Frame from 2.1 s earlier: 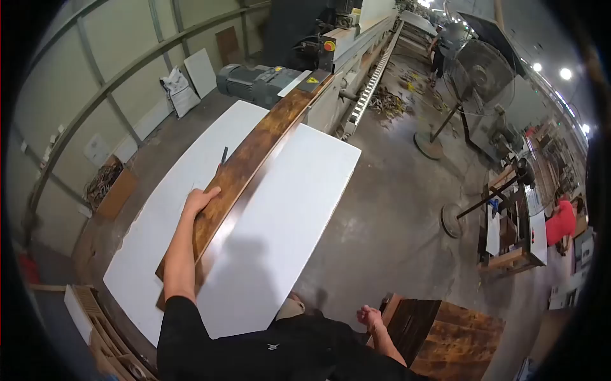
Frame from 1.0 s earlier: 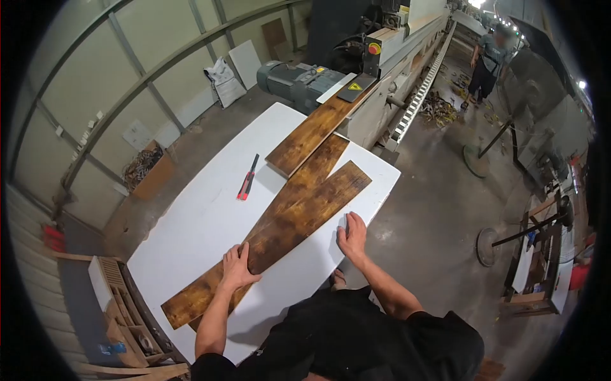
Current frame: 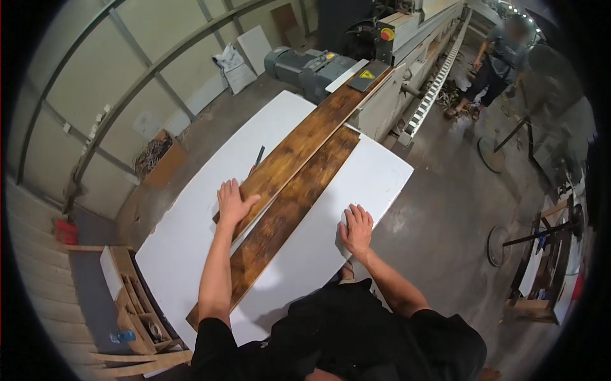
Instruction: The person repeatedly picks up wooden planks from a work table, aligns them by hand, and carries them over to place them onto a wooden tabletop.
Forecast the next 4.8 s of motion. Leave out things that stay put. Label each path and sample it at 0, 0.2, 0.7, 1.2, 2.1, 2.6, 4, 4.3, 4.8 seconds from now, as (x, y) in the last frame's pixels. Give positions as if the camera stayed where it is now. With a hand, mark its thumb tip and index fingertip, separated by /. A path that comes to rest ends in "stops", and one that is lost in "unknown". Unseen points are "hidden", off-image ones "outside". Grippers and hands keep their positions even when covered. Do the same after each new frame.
brown wooden plank: (296, 150) (297, 156) (272, 235) (217, 309) (233, 258) (261, 229) (282, 237) (296, 233) (289, 243)
left hand: (255, 197)/(233, 179) (250, 197)/(242, 203) (235, 302)/(226, 302) (214, 341)/(206, 335) (197, 302)/(196, 301) (199, 320)/(195, 328) (256, 245)/(243, 234) (288, 232)/(282, 225) (270, 226)/(275, 214)
right hand: (344, 224)/(348, 211) (345, 226)/(349, 212) (327, 188)/(316, 190) (290, 208)/(287, 218) (284, 220)/(282, 231) (340, 147)/(347, 141) (336, 211)/(334, 216) (315, 224)/(309, 231) (308, 222)/(303, 231)

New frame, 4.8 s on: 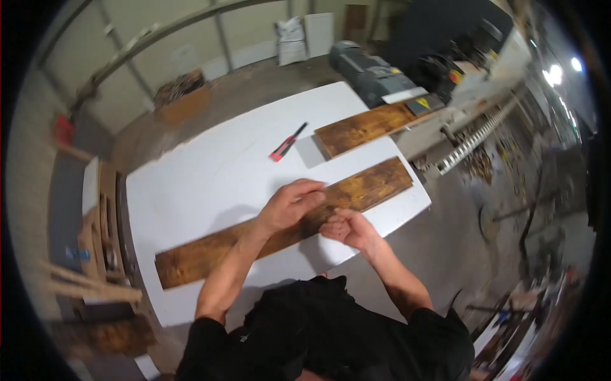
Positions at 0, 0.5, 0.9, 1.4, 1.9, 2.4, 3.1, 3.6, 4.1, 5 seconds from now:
brown wooden plank: (365, 127) (335, 141) (322, 155) (268, 218) (203, 267) (213, 263) (291, 226) (284, 227) (288, 225) (297, 219)
left hand: (321, 198)/(324, 189) outside (228, 215)/(224, 212) (192, 254)/(196, 249) (167, 293)/(147, 278) (157, 285)/(149, 279) (167, 265)/(154, 265) (165, 262)/(153, 265) (165, 263)/(153, 266) (182, 287)/(159, 265)
right hand: (339, 210)/(331, 216) (352, 134)/(342, 137) (337, 154)/(333, 155) (386, 157)/(387, 169) (355, 171)/(360, 178) (346, 202)/(332, 197) (351, 227)/(346, 231) (263, 345)/(227, 340) (293, 365)/(260, 371) (405, 193)/(411, 174)

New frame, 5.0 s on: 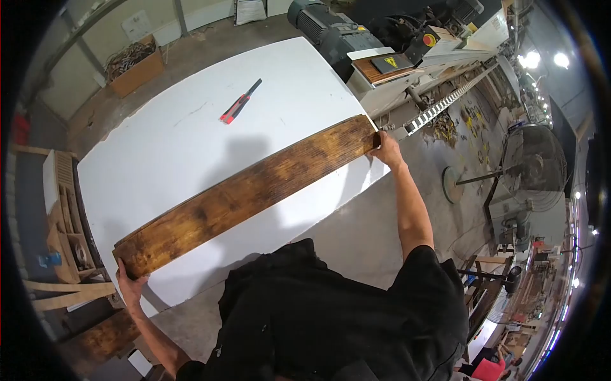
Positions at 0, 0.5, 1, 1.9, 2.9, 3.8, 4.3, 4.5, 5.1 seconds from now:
brown wooden plank: (253, 189) (252, 189) (239, 193) (213, 212) hidden hidden hidden hidden hidden
brown wooden plank: (368, 70) (368, 70) (368, 70) (286, 98) (189, 221) hidden hidden hidden hidden
stack of brown wooden planks: hidden hidden hidden hidden hidden (245, 192) (254, 194) (259, 197) (196, 241)
left hand: (146, 277)/(119, 257) (126, 262)/(117, 260) (126, 259)/(116, 262) (175, 188)/(170, 183) (110, 264)/(113, 264) (111, 244)/(120, 255) (101, 273)/(105, 266) (102, 274)/(106, 267) (102, 296)/(108, 275)
right hand: (372, 154)/(378, 134) (365, 156)/(376, 125) (355, 125)/(361, 113) (278, 107)/(275, 110) (293, 176)/(295, 179) (364, 106)/(370, 120) (400, 128)/(387, 122) (401, 131)/(390, 125) (411, 133)/(389, 125)

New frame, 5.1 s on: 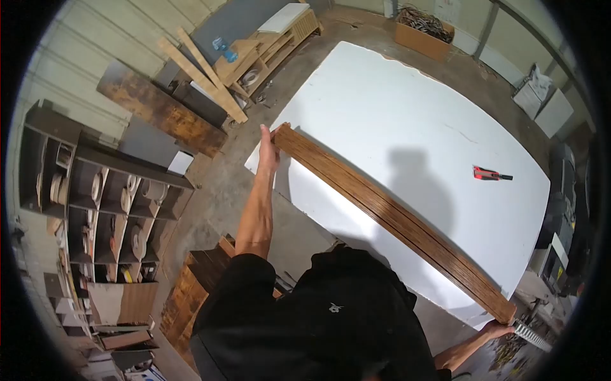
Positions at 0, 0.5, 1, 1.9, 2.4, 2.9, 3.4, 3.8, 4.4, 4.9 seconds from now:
stack of brown wooden planks: (387, 211) (378, 205) (451, 211) outside (145, 277) (101, 229) (110, 261) (114, 281) (143, 311) (150, 314)
left hand: (262, 127)/(286, 125) (261, 126)/(287, 124) (262, 129)/(284, 130) (408, 97)/(418, 116) (428, 229)/(413, 246) (258, 287)/(265, 282) (224, 266)/(236, 254) (204, 253)/(213, 244) (183, 262)/(190, 257) (184, 266)/(190, 262)
right hand: (515, 331)/(516, 309) (516, 330)/(516, 308) (514, 322)/(511, 306) outside (133, 264)/(141, 271) (124, 207)/(129, 211) (116, 244)/(125, 241) (125, 277)/(128, 274) (154, 317)/(155, 315) (159, 322)/(159, 321)

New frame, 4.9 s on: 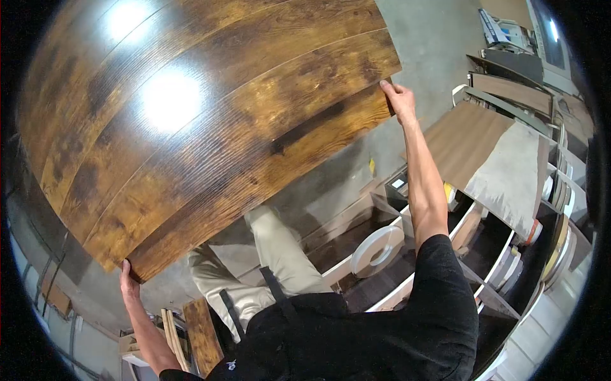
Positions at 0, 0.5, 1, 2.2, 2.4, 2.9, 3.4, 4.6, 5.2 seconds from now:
stack of brown wooden planks: (263, 176) (266, 169) (159, 280) (102, 380) hidden hidden hidden hidden hidden
left hand: (125, 261)/(130, 255) (124, 259)/(128, 254) (128, 272)/(133, 262) (125, 269)/(120, 259) (130, 302)/(136, 296) (130, 347)/(132, 347) unknown
right hand: (383, 83)/(390, 85) (384, 78)/(380, 84) (378, 119)/(363, 116) (225, 207)/(226, 213) (167, 291)/(176, 298) (98, 313)/(105, 309) (30, 248)/(32, 254) unknown

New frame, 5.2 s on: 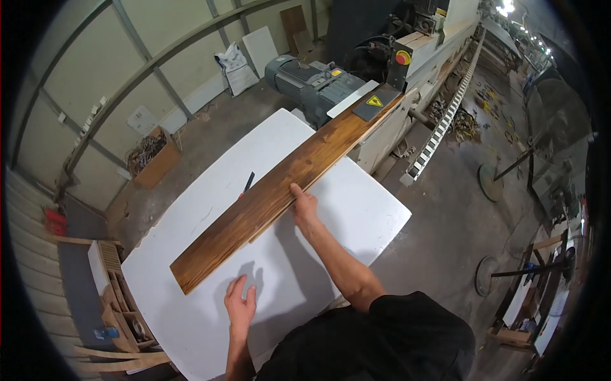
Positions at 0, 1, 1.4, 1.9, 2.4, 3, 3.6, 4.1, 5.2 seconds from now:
brown wooden plank: (272, 195) (230, 282) (230, 300) (259, 290) (265, 281) (265, 280) (253, 278) (251, 281) (260, 272)
brown wooden plank: hidden (297, 208) (291, 255) (268, 294) hidden hidden hidden hidden hidden
left hand: (253, 288)/(245, 278) (201, 348)/(179, 318) (192, 365)/(172, 342) (227, 350)/(205, 324) (212, 362)/(187, 348) (202, 365)/(177, 352) (188, 353)/(167, 341) (180, 347)/(166, 340) (167, 337)/(164, 343)
right hand: (293, 185)/(290, 187) (293, 231)/(282, 231) (280, 295)/(287, 300) (351, 224)/(357, 214) (355, 212)/(353, 198) (357, 205)/(356, 199) (354, 210)/(357, 199) (353, 206)/(353, 204) (355, 197)/(359, 198)

